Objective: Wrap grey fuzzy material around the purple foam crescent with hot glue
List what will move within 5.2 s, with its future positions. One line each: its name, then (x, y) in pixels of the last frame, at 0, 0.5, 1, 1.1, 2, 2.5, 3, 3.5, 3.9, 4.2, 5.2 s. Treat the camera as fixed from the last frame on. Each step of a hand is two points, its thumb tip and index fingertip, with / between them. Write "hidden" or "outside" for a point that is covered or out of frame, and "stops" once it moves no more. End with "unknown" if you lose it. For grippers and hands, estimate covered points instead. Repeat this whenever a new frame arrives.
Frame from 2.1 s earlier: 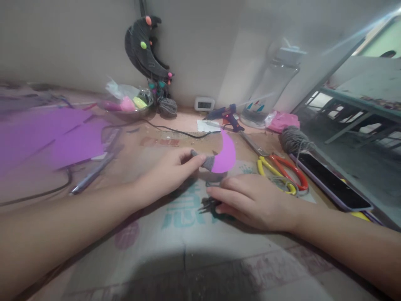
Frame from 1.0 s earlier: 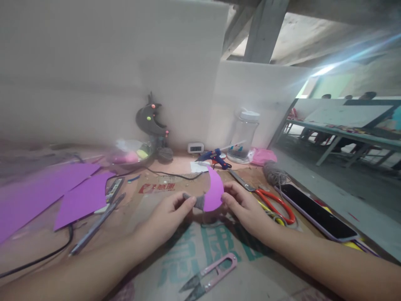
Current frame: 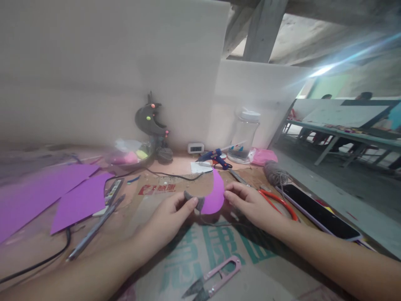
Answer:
purple foam crescent with grey wrapped tip: (214, 198) (216, 200) (216, 202) (216, 202) (208, 192) stops
blue hot glue gun: (213, 157) (213, 157) (213, 157) (214, 155) (241, 212) (236, 212) (237, 215) (236, 216) (236, 215) (237, 214) (240, 209)
grey yarn strand: (213, 224) (222, 224) (222, 225) (222, 224) (204, 221) (206, 219) (203, 216) (203, 218) (203, 217) (204, 217) (209, 216)
left hand: (199, 198)/(196, 210) (198, 199)/(194, 212) (199, 199)/(195, 212) (199, 199)/(193, 213) (193, 191)/(186, 207) (192, 193)/(185, 208) (193, 193)/(186, 208) stops
right hand: (223, 192)/(223, 199) (229, 169)/(227, 155) (216, 163)/(216, 155) (216, 161)/(216, 153) (230, 223)/(236, 221) (226, 220)/(235, 219) (226, 225)/(233, 222) (225, 222)/(234, 221) (225, 221)/(234, 222) (226, 220)/(236, 221) (229, 214)/(240, 219)

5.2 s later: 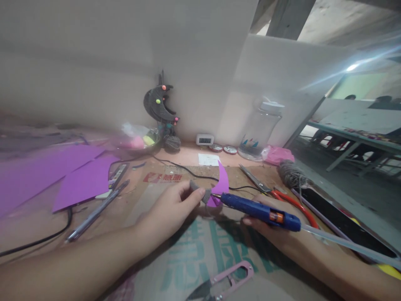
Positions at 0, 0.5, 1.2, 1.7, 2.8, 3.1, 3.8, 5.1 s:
purple foam crescent with grey wrapped tip: (219, 189) (219, 189) (222, 199) (226, 200) (215, 178) (216, 180) (223, 190) (226, 195)
blue hot glue gun: (260, 212) (261, 210) (266, 198) (255, 148) (225, 150) (225, 150) (213, 142) (220, 153)
grey yarn strand: (219, 214) (219, 213) (227, 206) (234, 222) (222, 209) (222, 210) (231, 215) (218, 225)
left hand: (204, 188)/(197, 203) (206, 189)/(198, 204) (207, 193)/(202, 207) (208, 195)/(200, 207) (200, 178)/(191, 194) (201, 179)/(191, 196) (205, 187)/(196, 202) (208, 191)/(199, 206)
right hand: (242, 214)/(254, 221) (241, 213)/(250, 217) (249, 201)/(253, 207) (248, 155)/(246, 155) (240, 176)/(238, 186) (231, 185)/(236, 193) (211, 151)/(213, 151) (227, 235)/(224, 241)

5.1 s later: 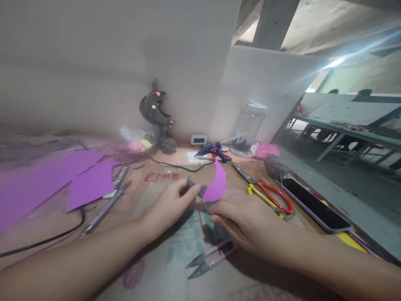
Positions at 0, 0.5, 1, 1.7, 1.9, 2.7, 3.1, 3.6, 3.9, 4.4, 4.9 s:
purple foam crescent with grey wrapped tip: (216, 187) (218, 193) (221, 205) (229, 215) (226, 212) (224, 208) (228, 217) (223, 206) (220, 195) (220, 195) (218, 190)
grey yarn strand: (209, 211) (219, 191) (219, 193) (223, 189) (218, 201) (214, 198) (216, 202) (213, 197) (213, 188) hidden hidden
left hand: (201, 185)/(194, 197) (202, 189)/(196, 200) (206, 197)/(201, 208) (209, 202)/(205, 213) (208, 198)/(205, 208) (206, 196)/(203, 207) (210, 203)/(203, 215) (206, 197)/(199, 208) (204, 190)/(196, 202) (206, 190)/(195, 204) (201, 187)/(194, 199)
right hand: (215, 217)/(215, 223) (231, 186)/(228, 188) (230, 183)/(228, 182) (230, 175)/(228, 176) (223, 185)/(216, 174) (216, 199)/(217, 194) (215, 198)/(218, 201) (216, 199)/(215, 199) (223, 189)/(217, 183) (223, 185)/(216, 185) (232, 175)/(226, 189)

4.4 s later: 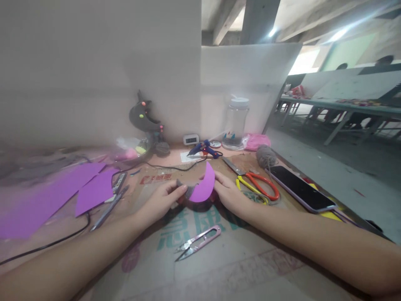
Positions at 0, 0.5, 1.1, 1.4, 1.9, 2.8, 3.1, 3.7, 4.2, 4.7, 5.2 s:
purple foam crescent with grey wrapped tip: (204, 189) (202, 185) (202, 185) (201, 186) (200, 187) (205, 179) (203, 187) (206, 195) (206, 194) (209, 200) (213, 202)
grey yarn strand: hidden hidden hidden hidden hidden (192, 167) (191, 168) hidden hidden (199, 192) (200, 193)
left hand: (190, 186)/(182, 200) (186, 184)/(181, 195) (192, 193)/(190, 190) (193, 196)/(195, 194) (191, 193)/(195, 195) (186, 183)/(185, 179) (185, 183)/(182, 191) (188, 188)/(188, 194) (187, 188)/(189, 192) (191, 193)/(195, 197) (192, 196)/(193, 200)
right hand: (206, 180)/(201, 180) (212, 170)/(211, 183) (201, 184)/(208, 195) (201, 186)/(207, 197) (199, 190)/(203, 198) (201, 185)/(202, 184) (199, 198)/(198, 188) (203, 200)/(193, 182) (206, 195)/(201, 190) (200, 190)/(200, 191) (199, 191)/(200, 193)

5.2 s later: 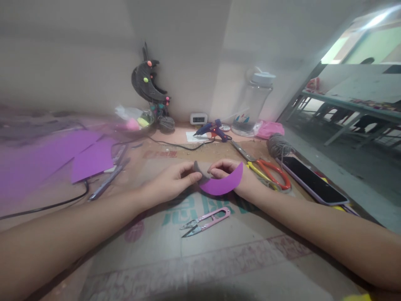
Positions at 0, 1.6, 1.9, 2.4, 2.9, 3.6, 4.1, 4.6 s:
purple foam crescent with grey wrapped tip: (224, 184) (216, 173) (217, 181) (215, 170) (215, 170) (216, 172) stops
blue hot glue gun: (212, 130) (212, 130) (212, 130) (212, 130) (212, 130) (213, 131) (236, 100) (250, 87)
grey yarn strand: (210, 173) (210, 167) (219, 166) (219, 173) (219, 181) (218, 185) stops
left hand: (202, 175)/(202, 180) (198, 163)/(194, 169) (202, 171)/(196, 178) (200, 167)/(198, 171) (199, 167)/(197, 172) (199, 168)/(197, 174) stops
right hand: (209, 171)/(209, 173) (219, 171)/(219, 175) (232, 153)/(233, 162) unknown

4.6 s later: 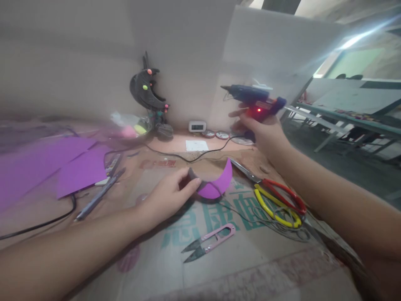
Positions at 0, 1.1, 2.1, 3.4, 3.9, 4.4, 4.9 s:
purple foam crescent with grey wrapped tip: (217, 187) (211, 181) (209, 179) (209, 177) (209, 177) (211, 180) (218, 188)
blue hot glue gun: (253, 99) (249, 187) (246, 187) (246, 188) (246, 187) (255, 178) (240, 122)
grey yarn strand: (224, 200) (215, 192) (225, 191) (225, 192) (226, 191) (229, 186) (225, 200)
left hand: (199, 179)/(195, 187) (197, 174)/(191, 182) (196, 173)/(192, 181) (196, 173)/(192, 179) (196, 173)/(192, 180) (198, 175)/(191, 183) (202, 181)/(197, 189)
right hand: (239, 113)/(239, 112) (240, 204)/(224, 201) (233, 196)/(237, 196) (231, 195)/(238, 197) (231, 194)/(237, 195) (241, 184)/(242, 187) (234, 129)/(233, 133)

